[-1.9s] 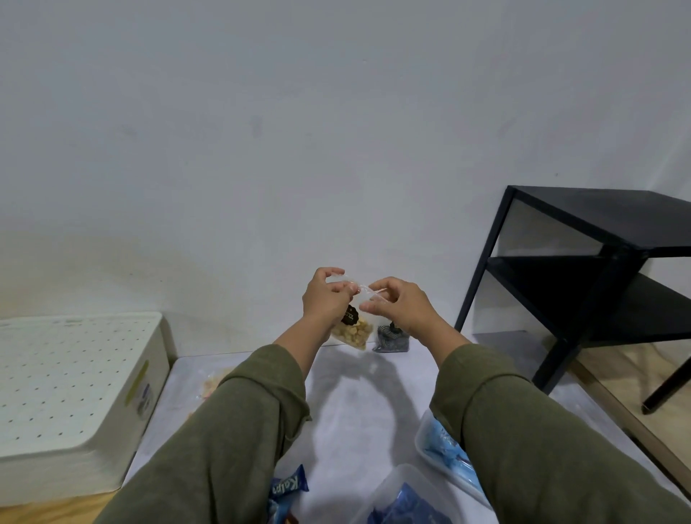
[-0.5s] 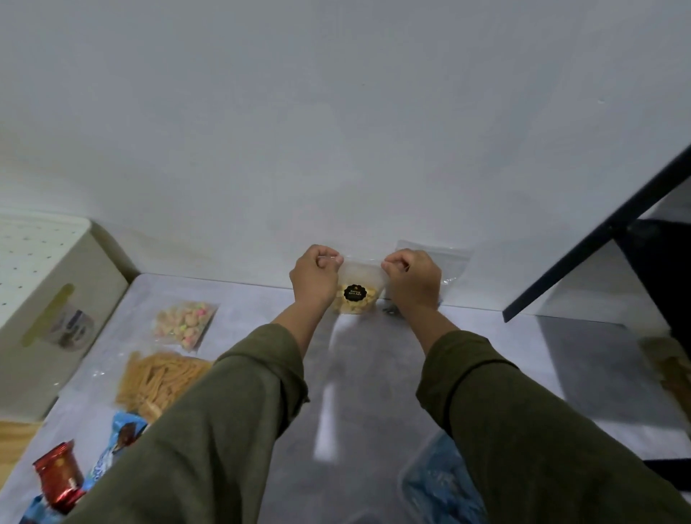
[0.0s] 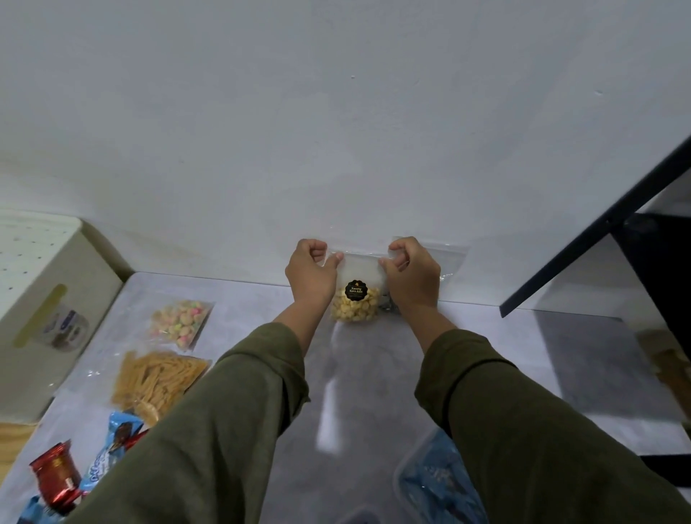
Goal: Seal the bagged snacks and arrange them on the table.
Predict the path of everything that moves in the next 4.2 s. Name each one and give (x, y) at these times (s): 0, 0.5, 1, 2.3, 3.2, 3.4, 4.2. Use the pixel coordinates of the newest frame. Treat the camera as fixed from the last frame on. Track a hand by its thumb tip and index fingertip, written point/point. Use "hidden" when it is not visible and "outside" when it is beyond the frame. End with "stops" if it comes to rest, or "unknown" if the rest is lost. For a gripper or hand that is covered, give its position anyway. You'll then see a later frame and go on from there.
clear bag of orange snack sticks: (151, 380) (151, 380) (148, 377) (93, 367) (300, 296) (295, 290) (280, 273)
left hand: (339, 251)/(325, 247) (193, 289)/(188, 292) (92, 387)/(65, 382) (38, 351)/(43, 356) (266, 199)/(281, 204) (270, 189)/(285, 194) (277, 184)/(275, 187)
right hand: (382, 261)/(390, 250) (234, 309)/(245, 297) (127, 379)/(142, 359) (75, 355)/(80, 298) (292, 205)/(294, 215) (301, 199)/(301, 207) (283, 185)/(288, 191)

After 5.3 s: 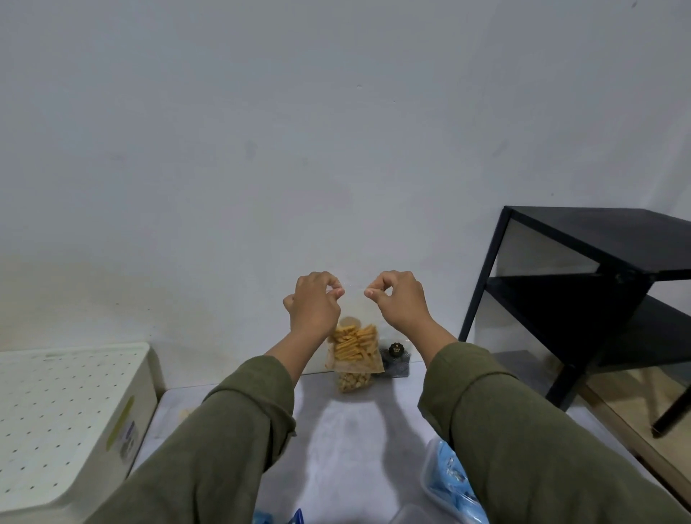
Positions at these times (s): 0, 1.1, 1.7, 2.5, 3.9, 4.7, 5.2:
clear bag of orange snack sticks: (355, 338) (379, 335) (396, 340) (397, 348) (408, 365) (397, 366) (397, 366)
left hand: (331, 286)/(339, 288) (364, 297)/(363, 296) (392, 294)/(391, 290) (390, 305)/(384, 297) (389, 330)/(383, 329) (274, 375)/(266, 369) (146, 422)/(142, 424)
right hand: (367, 289)/(369, 294) (398, 299)/(397, 305) (400, 294)/(393, 300) (408, 311)/(406, 312) (418, 330)/(419, 328) (323, 362)/(330, 343) (207, 401)/(213, 383)

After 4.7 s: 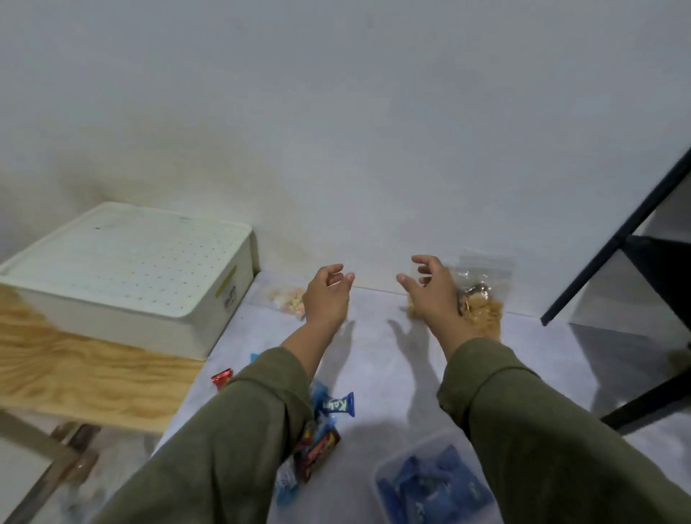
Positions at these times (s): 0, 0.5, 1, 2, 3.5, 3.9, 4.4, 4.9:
clear bag of pastel candies: (288, 300) (288, 300) (288, 300) (303, 267) (411, 248) (418, 243) (414, 243) (410, 246)
left hand: (350, 273)/(343, 266) (242, 284)/(238, 286) (254, 290)/(240, 288) (282, 248)/(277, 235) (412, 196)/(416, 198) (417, 193)/(423, 195) (421, 196)/(423, 197) (413, 200)/(416, 202)
right hand: (399, 274)/(410, 259) (288, 282)/(296, 269) (271, 283)/(272, 276) (311, 247)/(314, 246) (432, 199)/(426, 202) (433, 195)/(432, 200) (435, 198)/(434, 201) (431, 205)/(433, 206)

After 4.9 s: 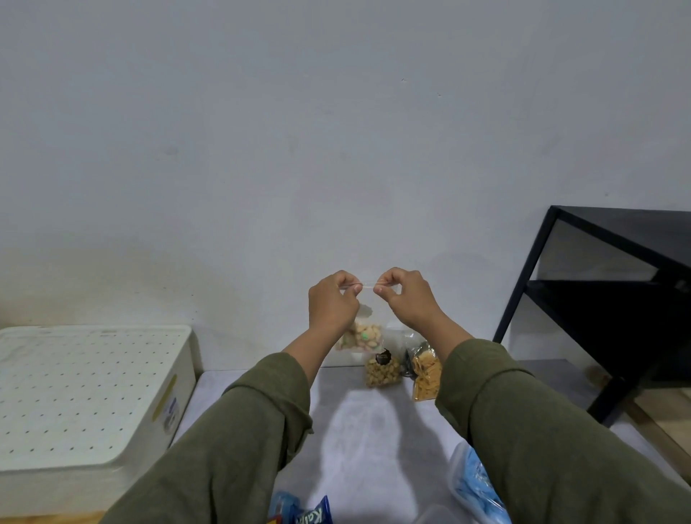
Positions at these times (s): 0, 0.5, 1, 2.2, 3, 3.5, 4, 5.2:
clear bag of pastel candies: (361, 327) (364, 332) (366, 340) (352, 366) (354, 363) (360, 368) (380, 376) (384, 376)
left hand: (356, 284)/(359, 286) (361, 286)/(364, 288) (354, 295)/(356, 297) (352, 318)/(347, 310) (347, 321)/(339, 308) (351, 325)/(337, 307) (348, 338)/(353, 343) (361, 340)/(356, 338)
right hand: (373, 288)/(375, 290) (375, 288)/(379, 293) (377, 296)/(376, 297) (365, 312)/(363, 320) (357, 326)/(359, 329) (365, 343)/(370, 337) (389, 342)/(397, 345) (400, 335)/(404, 326)

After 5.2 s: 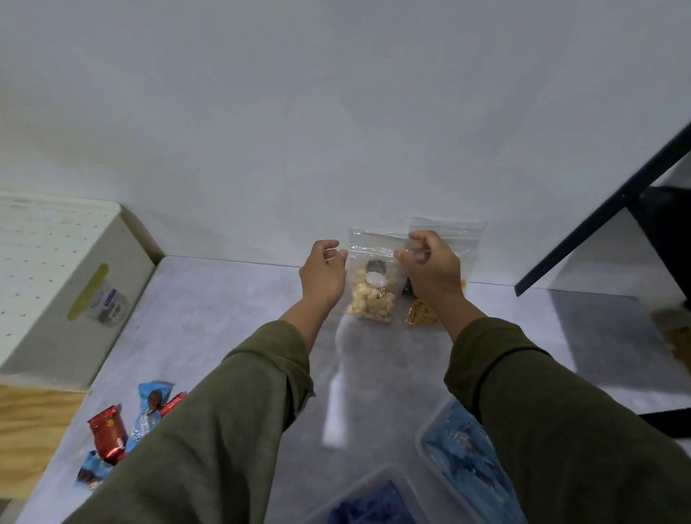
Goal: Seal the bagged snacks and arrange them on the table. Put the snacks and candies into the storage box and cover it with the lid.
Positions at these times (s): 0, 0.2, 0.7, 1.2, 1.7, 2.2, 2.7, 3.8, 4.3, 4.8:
white perforated box lid: (38, 265) (38, 265) (38, 265) (38, 265) outside outside outside outside outside outside
left hand: (341, 250)/(337, 244) (317, 244)/(308, 233) outside outside outside outside outside outside outside outside
right hand: (398, 250)/(408, 236) (381, 243)/(397, 223) (50, 324)/(108, 280) outside/(36, 296) (33, 299)/(70, 269) (29, 300)/(54, 259) (12, 289)/(35, 246) outside outside outside

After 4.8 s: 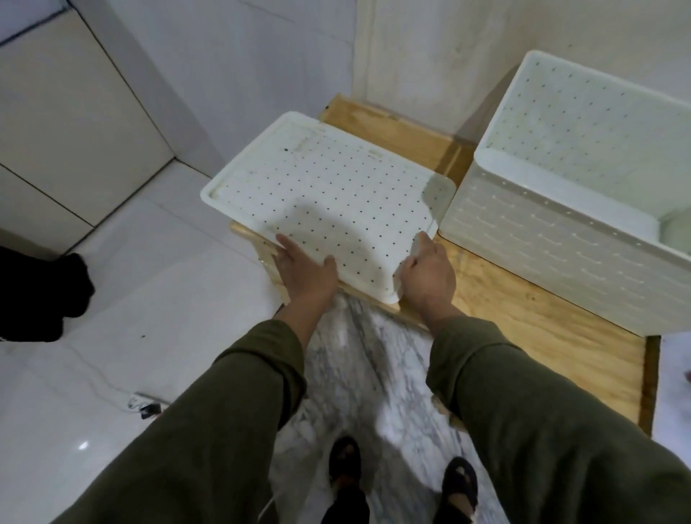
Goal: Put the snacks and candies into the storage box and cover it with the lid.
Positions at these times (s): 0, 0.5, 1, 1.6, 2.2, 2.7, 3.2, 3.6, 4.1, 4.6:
white perforated box lid: (328, 202) (314, 195) stops
left hand: (328, 253)/(278, 235) (365, 209)/(318, 176) outside outside outside outside outside outside outside outside
right hand: (413, 254)/(421, 235) (445, 224)/(459, 192) outside outside outside outside outside outside outside outside

